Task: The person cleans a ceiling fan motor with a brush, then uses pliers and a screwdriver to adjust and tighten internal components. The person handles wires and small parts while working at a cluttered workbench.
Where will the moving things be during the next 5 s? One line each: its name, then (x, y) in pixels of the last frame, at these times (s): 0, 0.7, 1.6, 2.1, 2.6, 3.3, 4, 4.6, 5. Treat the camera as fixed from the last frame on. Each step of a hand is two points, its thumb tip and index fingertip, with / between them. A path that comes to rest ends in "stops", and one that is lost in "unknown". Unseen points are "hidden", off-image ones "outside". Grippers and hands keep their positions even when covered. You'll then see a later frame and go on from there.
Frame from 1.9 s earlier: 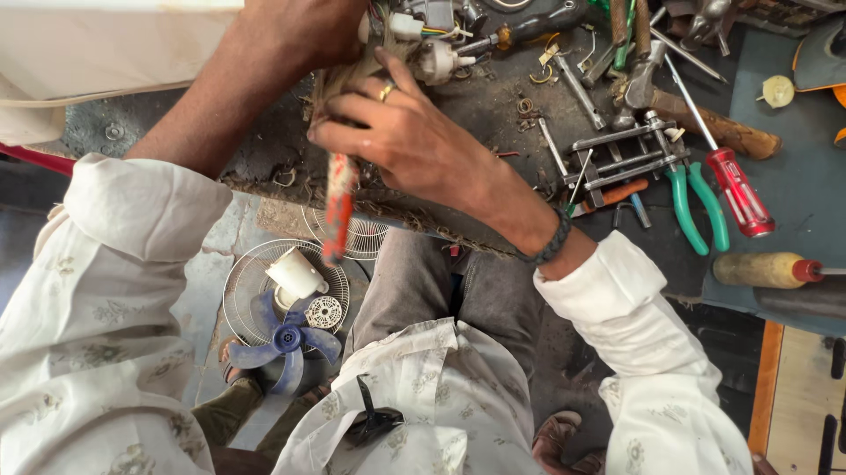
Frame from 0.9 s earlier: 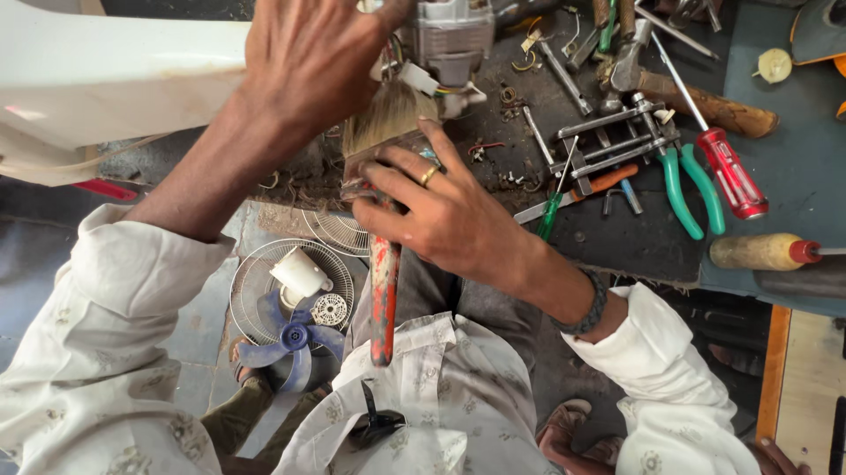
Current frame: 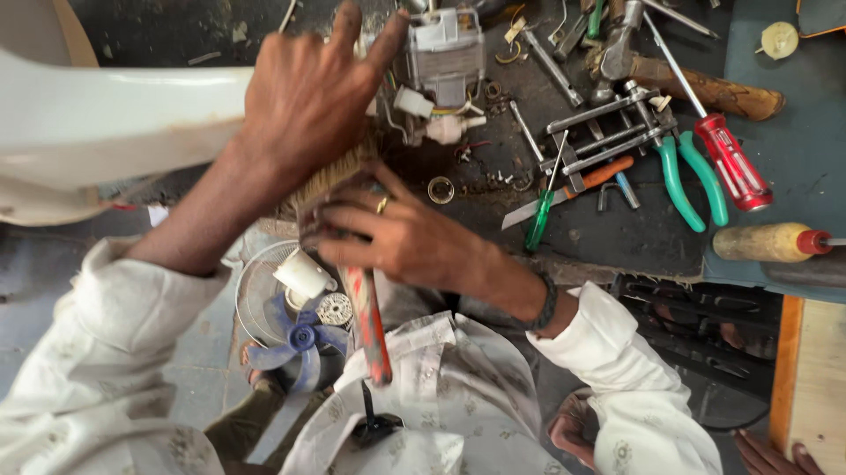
paintbrush with worn red handle: (344, 235) (608, 133) (593, 116) stops
white fan body with exposed motor: (152, 116) (135, 129) (116, 129) (119, 125) (126, 132) (139, 119) (139, 122) (141, 130) (143, 132)
white plastic wire connector: (412, 102) (412, 102) (405, 98) (411, 86) (420, 93) (425, 104) (427, 111) (481, 114) (485, 131)
left hand: (357, 71)/(401, 2) (400, 119)/(403, 23) (389, 123)/(385, 99) (390, 124)/(394, 97) (377, 125)/(394, 101) (385, 115)/(396, 100) (381, 116)/(396, 103) (398, 135)/(399, 112) (395, 130)/(384, 114)
right hand: (340, 258)/(329, 254) (584, 149)/(586, 127) (426, 139)/(433, 109) (435, 124)/(440, 105) (438, 123)/(439, 106) (422, 135)/(428, 103) (448, 126)/(446, 98) (465, 135)/(488, 119) (470, 148)/(481, 125)

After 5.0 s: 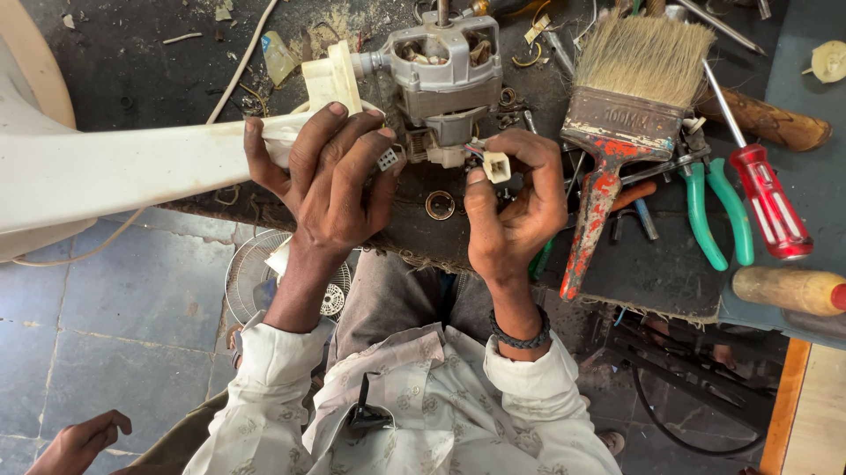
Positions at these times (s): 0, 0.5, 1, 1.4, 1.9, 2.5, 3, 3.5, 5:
white fan body with exposed motor: (108, 172) (86, 167) stops
white plastic wire connector: (496, 166) (494, 158) (478, 153) (485, 141) (481, 122) stops
left hand: (395, 151)/(382, 136) (402, 153)/(385, 133) (404, 161)/(387, 140) (414, 145)/(398, 119) (415, 144)/(399, 117) (418, 138)/(401, 113) (413, 140)/(409, 115) (407, 149)/(412, 114) (403, 129)/(404, 94)
right hand: (479, 175)/(492, 151) (478, 167)/(495, 141) (465, 166)/(485, 135) (471, 152)/(492, 122) (512, 157)/(577, 99) (551, 147)/(563, 98) (560, 163)/(549, 105) (545, 218)/(599, 98) (473, 162)/(539, 70)

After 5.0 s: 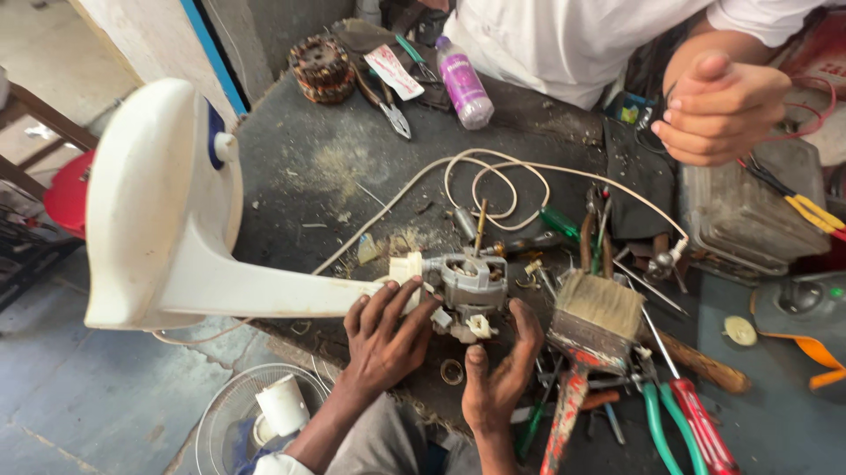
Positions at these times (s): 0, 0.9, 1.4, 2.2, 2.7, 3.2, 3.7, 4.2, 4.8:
left hand: (425, 315)/(434, 296) (427, 312)/(437, 295) (424, 319)/(433, 297) (428, 307)/(436, 289) (432, 312)/(435, 290) (452, 323)/(434, 287) (448, 314)/(434, 284) (453, 319)/(438, 289) (448, 311)/(436, 284)
right hand: (474, 347)/(517, 304) (465, 348)/(519, 307) (457, 347)/(516, 308) (453, 338)/(512, 300) (444, 342)/(513, 299) (440, 341)/(512, 298) (432, 343)/(508, 293) (437, 350)/(510, 297) (457, 325)/(499, 296)

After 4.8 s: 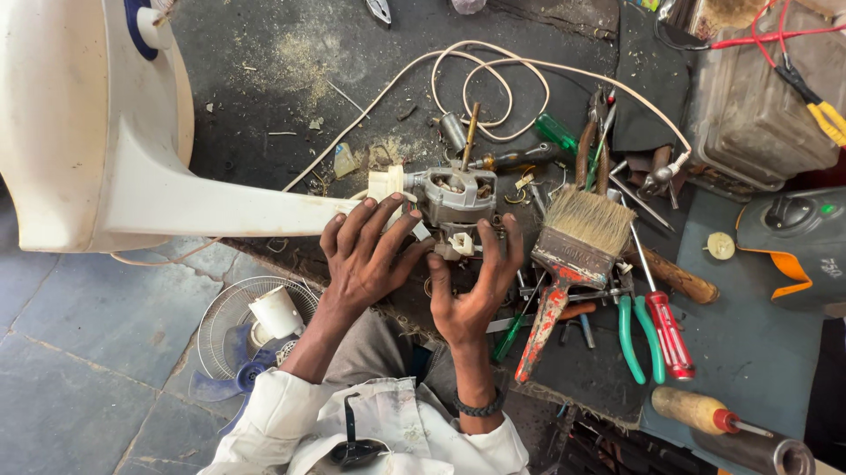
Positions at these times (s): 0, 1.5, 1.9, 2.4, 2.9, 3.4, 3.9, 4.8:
white fan body with exposed motor: (192, 207) (192, 207) (192, 207) (196, 198) (200, 181) (203, 179) (217, 167) (216, 173)
red-handled screwdriver: (658, 306) (658, 306) (658, 306) (658, 306) (658, 306) (658, 306) (658, 306) (678, 298)
white plastic wire connector: (461, 243) (468, 249) (470, 247) (494, 254) (492, 241) stops
left hand: (427, 241)/(412, 212) (413, 231)/(413, 215) (402, 231)/(413, 213) (411, 221)/(419, 199) (476, 132)/(470, 118) (475, 126)/(466, 122) (482, 129)/(472, 125) (487, 136)/(463, 128)
right hand: (434, 258)/(482, 224) (472, 258)/(493, 239) (482, 264)/(500, 241) (465, 248)/(488, 240) (516, 256)/(502, 245) (501, 245)/(500, 232) (507, 257)/(510, 246) (600, 317)/(642, 306)

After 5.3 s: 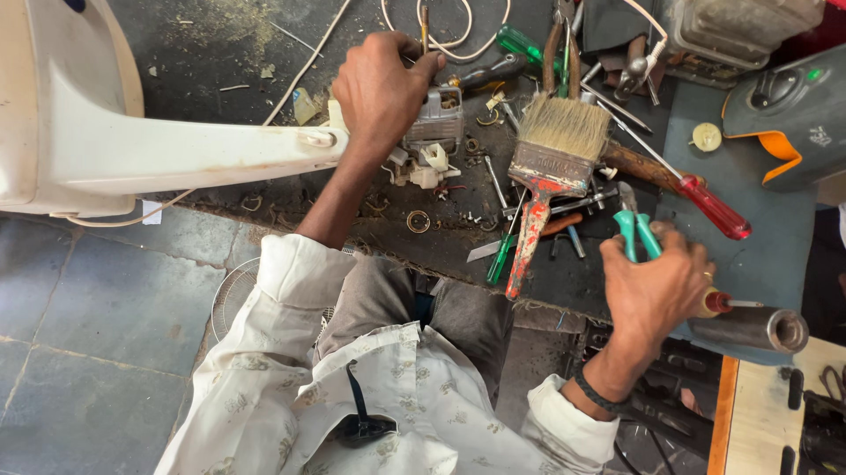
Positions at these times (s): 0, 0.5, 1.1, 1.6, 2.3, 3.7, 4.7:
white fan body with exposed motor: (156, 154) (169, 152) (163, 119) (160, 120) (159, 128) (157, 132) (160, 158)
teal-handled cutting pliers: (634, 231) (547, 199) (513, 185) (504, 180) (489, 190) (490, 187) (595, 174)
right hand: (620, 243)/(656, 225) (551, 216)/(561, 186) (535, 217)/(512, 156) (528, 189)/(490, 146) (512, 187)/(487, 149) (511, 188)/(514, 160) (570, 186)/(612, 159)

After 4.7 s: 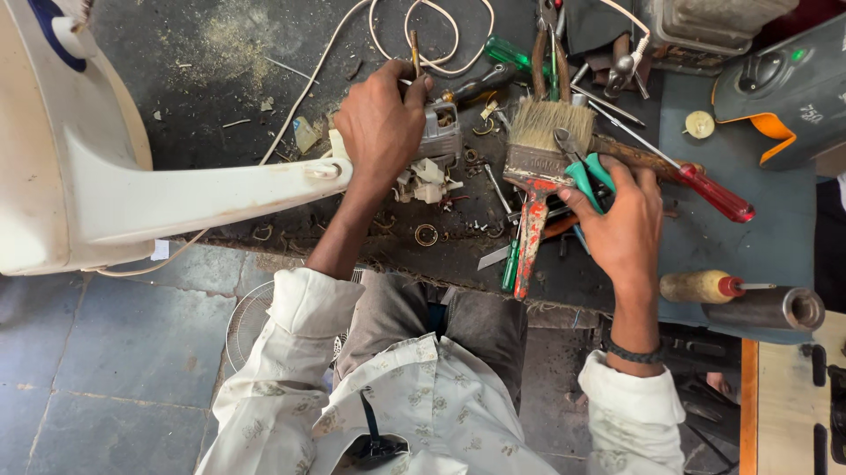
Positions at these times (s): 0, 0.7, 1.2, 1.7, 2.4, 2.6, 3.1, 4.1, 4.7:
paintbrush with worn red handle: (539, 178) (539, 178) (539, 178) (539, 178) (537, 180) (540, 180) (557, 186) (674, 174) (646, 169)
white fan body with exposed motor: (165, 203) (163, 206) (160, 207) (168, 205) (172, 212) (175, 214) (176, 209) (173, 175) (175, 216)
teal-handled cutting pliers: (587, 174) (610, 212) stops
small loop of white wire tie: hidden (448, 180) (518, 161) (576, 125) (576, 125) (576, 125) (572, 127) (704, 115) (667, 117)
left hand: (425, 80)/(412, 76) (423, 84)/(412, 77) (420, 84)/(410, 77) (417, 79)/(414, 77) (430, 73)/(422, 82) (433, 79)/(424, 86) (434, 72)/(423, 81) (436, 76)/(420, 61) (412, 196)/(413, 174)
right hand: (563, 188)/(602, 158) (442, 196)/(457, 174) (530, 170)/(535, 170) (511, 209)/(517, 198) (515, 236)/(521, 224) (496, 259)/(511, 240) (555, 267)/(555, 236) (658, 270)/(651, 256) (628, 246)/(624, 235)

